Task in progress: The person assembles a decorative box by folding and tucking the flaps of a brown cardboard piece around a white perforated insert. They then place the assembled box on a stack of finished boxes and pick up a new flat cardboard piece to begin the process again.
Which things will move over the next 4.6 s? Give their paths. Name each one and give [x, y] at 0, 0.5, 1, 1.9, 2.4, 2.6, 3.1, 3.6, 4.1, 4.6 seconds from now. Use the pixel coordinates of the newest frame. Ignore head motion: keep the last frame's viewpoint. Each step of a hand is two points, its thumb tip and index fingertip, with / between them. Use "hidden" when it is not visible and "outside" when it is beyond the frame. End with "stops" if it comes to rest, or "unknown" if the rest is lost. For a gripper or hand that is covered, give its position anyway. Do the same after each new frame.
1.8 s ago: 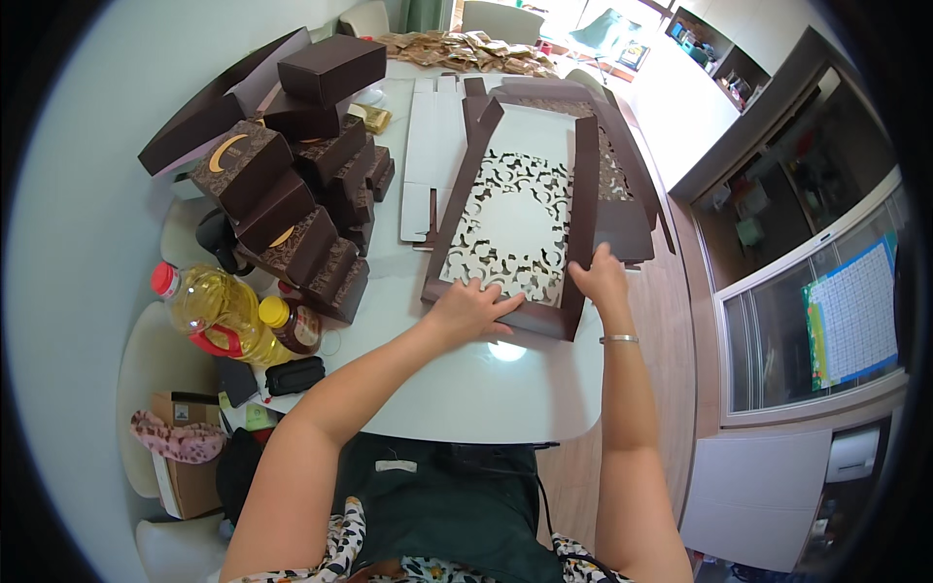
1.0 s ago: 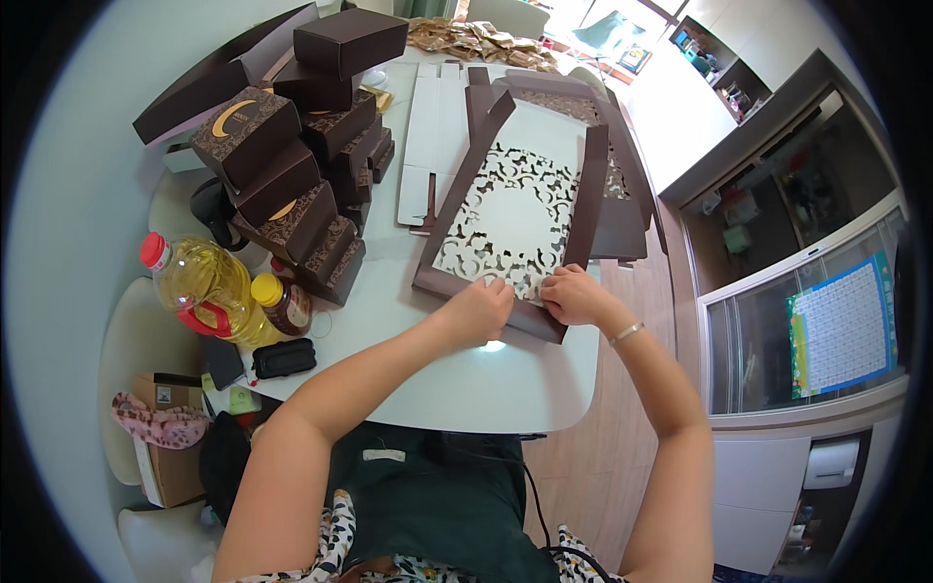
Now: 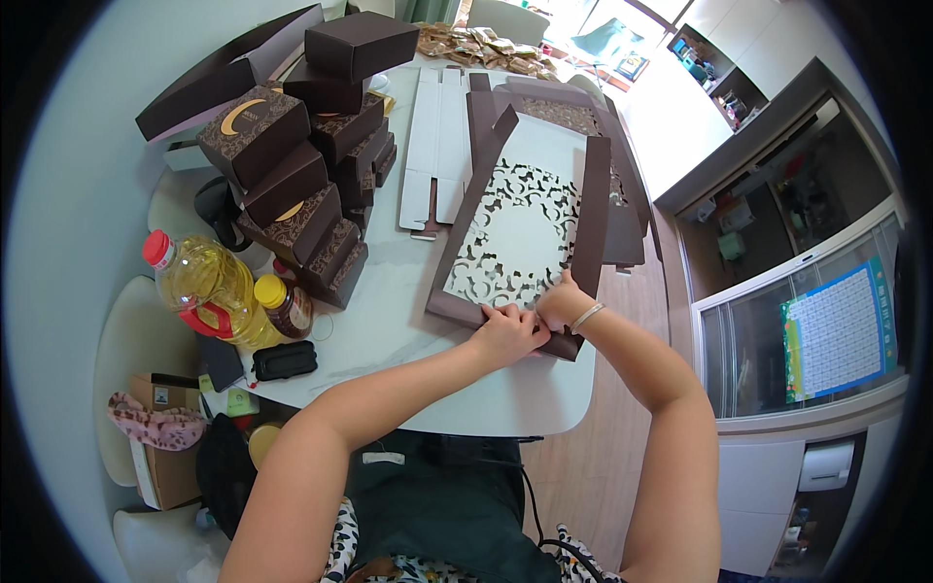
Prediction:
left hand: [533, 352]/[539, 324] [538, 357]/[543, 326] [541, 356]/[538, 324] [526, 356]/[526, 333] [534, 363]/[522, 334] [536, 361]/[521, 332] [524, 354]/[519, 329] [507, 354]/[512, 329] [503, 345]/[500, 336] [503, 340]/[508, 329]
right hand: [554, 328]/[550, 321] [550, 318]/[550, 289] [574, 310]/[608, 263] [571, 332]/[586, 321] [561, 372]/[571, 349] [564, 360]/[573, 345] [540, 363]/[539, 332] [539, 357]/[533, 352] [526, 330]/[519, 337] [516, 327]/[520, 315]

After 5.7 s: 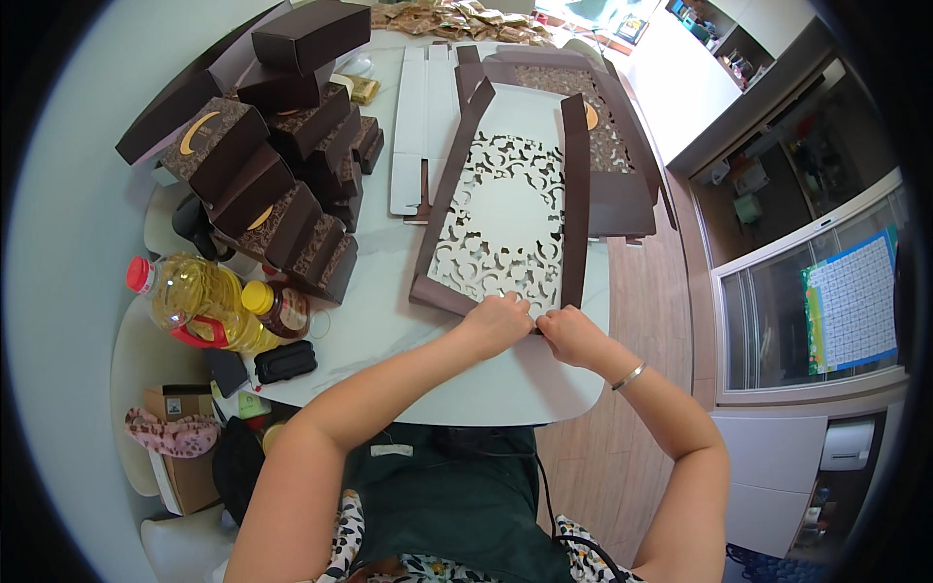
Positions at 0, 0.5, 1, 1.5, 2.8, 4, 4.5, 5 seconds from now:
left hand: [510, 327]/[510, 325] [478, 334]/[479, 323] [482, 311]/[456, 303] [480, 324]/[457, 312] [427, 330]/[435, 295] [457, 344]/[462, 332] stops
right hand: [548, 336]/[551, 337] [570, 341]/[568, 341] [500, 336]/[502, 332] [506, 335]/[508, 334] [437, 336]/[433, 325] [480, 347]/[479, 335] [482, 348]/[479, 335] [531, 360]/[522, 334]

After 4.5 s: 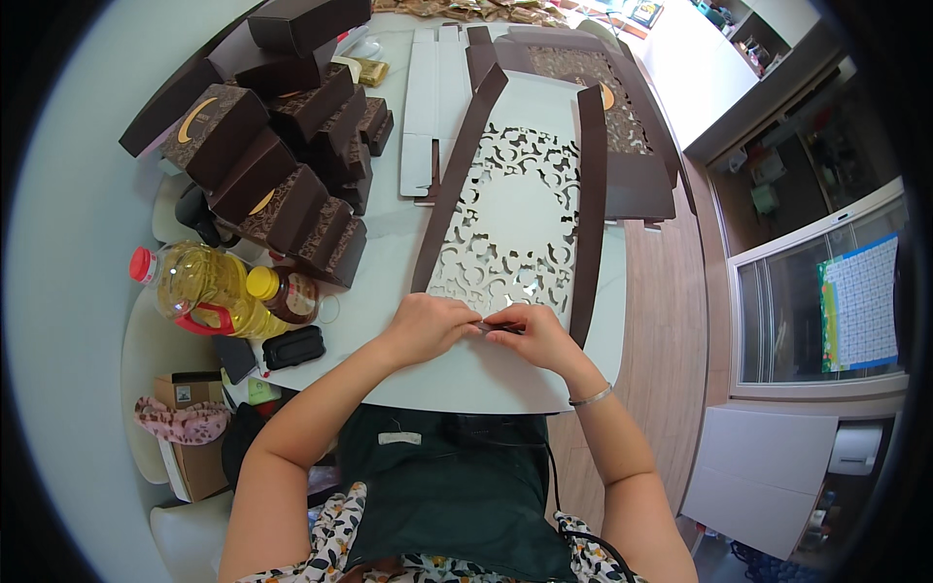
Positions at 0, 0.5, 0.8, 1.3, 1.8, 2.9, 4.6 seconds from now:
left hand: [473, 332]/[476, 320] [472, 332]/[473, 317] [469, 338]/[482, 308] [467, 336]/[474, 324] [428, 330]/[436, 296] [442, 332]/[442, 275] [457, 325]/[455, 268]
right hand: [491, 336]/[489, 322] [542, 349]/[533, 322] [580, 303]/[569, 297] [497, 343]/[499, 343] [486, 343]/[490, 328] [438, 320]/[439, 301] [455, 305]/[443, 298]

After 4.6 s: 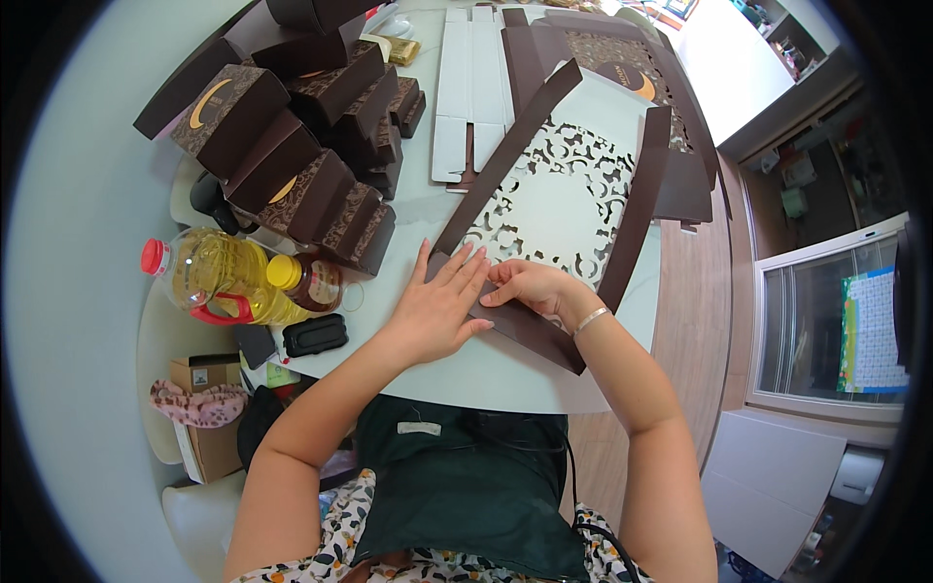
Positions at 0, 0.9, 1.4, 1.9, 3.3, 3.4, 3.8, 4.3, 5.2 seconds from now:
brown cardboard box lid with white perforated interior: [551, 207] [551, 203] [551, 202] [547, 199] [564, 169] [570, 165] [593, 166] [575, 214] [583, 235]
left hand: [485, 323]/[487, 264] [483, 323]/[483, 309] [447, 292]/[448, 289] [437, 283]/[436, 286] [493, 263]/[494, 263] [508, 281]/[516, 274] [513, 263]/[520, 260] [516, 266]/[523, 260] [513, 279]/[523, 276]
right hand: [485, 301]/[472, 292] [511, 332]/[501, 322] [502, 329]/[503, 327] [469, 299]/[462, 294] [576, 258]/[569, 256] [579, 248]/[574, 249] [578, 254]/[577, 255] [563, 283]/[562, 276] [543, 277]/[549, 282]

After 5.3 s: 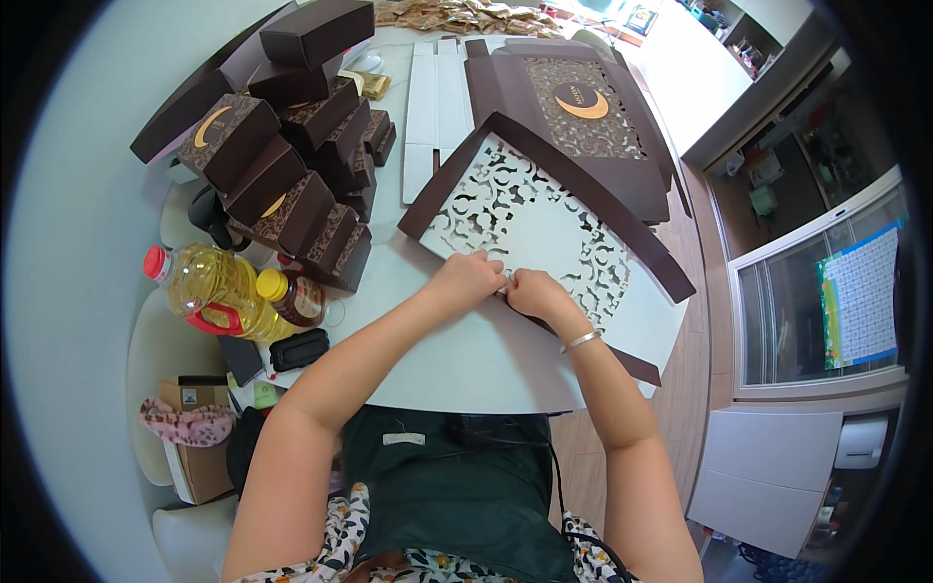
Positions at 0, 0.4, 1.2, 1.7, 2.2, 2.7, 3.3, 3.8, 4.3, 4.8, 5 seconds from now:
brown cardboard box lid with white perforated interior: [544, 242] [534, 232] [535, 234] [530, 231] [526, 226] [522, 228] [522, 231] [521, 236] [514, 235] stops
left hand: [483, 288]/[490, 285] [469, 269]/[472, 268] [475, 282]/[481, 289] [463, 258]/[469, 247] [453, 269]/[455, 249] [443, 287]/[453, 266] [523, 292]/[530, 273] [568, 310]/[565, 305] [566, 302]/[568, 308] [569, 310]/[569, 303] [572, 315]/[574, 300]
right hand: [510, 287]/[518, 293] [524, 325]/[532, 316] [489, 321]/[495, 317] [456, 304]/[463, 298] [452, 317]/[458, 301] [589, 291]/[613, 272] [583, 301]/[601, 277] [584, 292]/[594, 291] [581, 284]/[592, 289] [577, 291]/[586, 295] [577, 291]/[585, 296]

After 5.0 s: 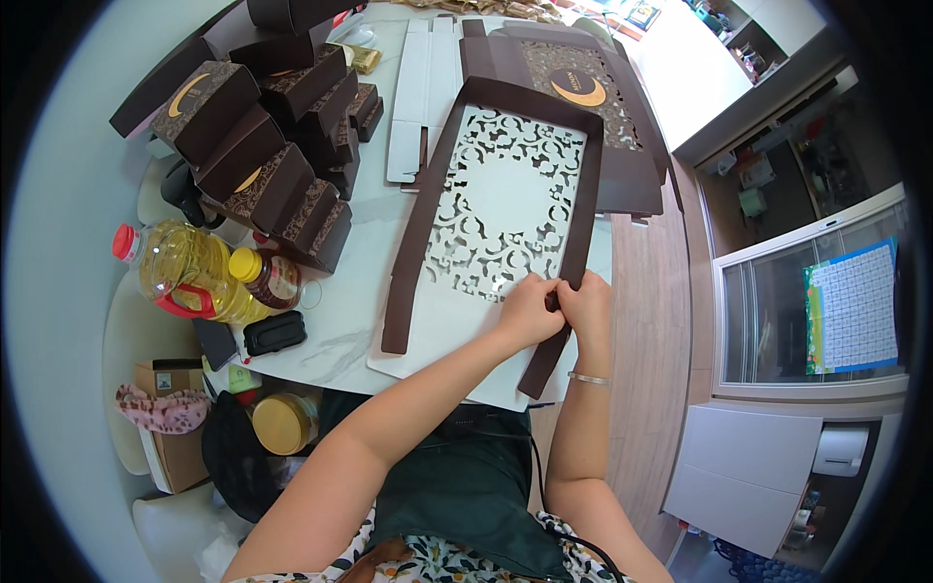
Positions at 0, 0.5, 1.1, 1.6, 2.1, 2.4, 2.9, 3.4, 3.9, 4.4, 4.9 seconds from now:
left hand: [558, 305]/[561, 289] [548, 268]/[552, 277] [554, 282]/[550, 286] [565, 320]/[557, 318] [574, 332]/[567, 304] [573, 334]/[570, 315] [563, 331]/[560, 309] [428, 272]/[405, 244] [427, 275]/[413, 256] [425, 273]/[414, 250] [437, 279]/[418, 258]
right hand: [564, 280]/[572, 286] [565, 266]/[576, 281] [566, 255]/[574, 267] [568, 260]/[576, 264] [568, 272]/[574, 271] [573, 275]/[577, 274] [568, 279]/[578, 278] [501, 263]/[507, 248] [430, 247]/[430, 235] [431, 238]/[429, 243] [435, 245]/[435, 244]

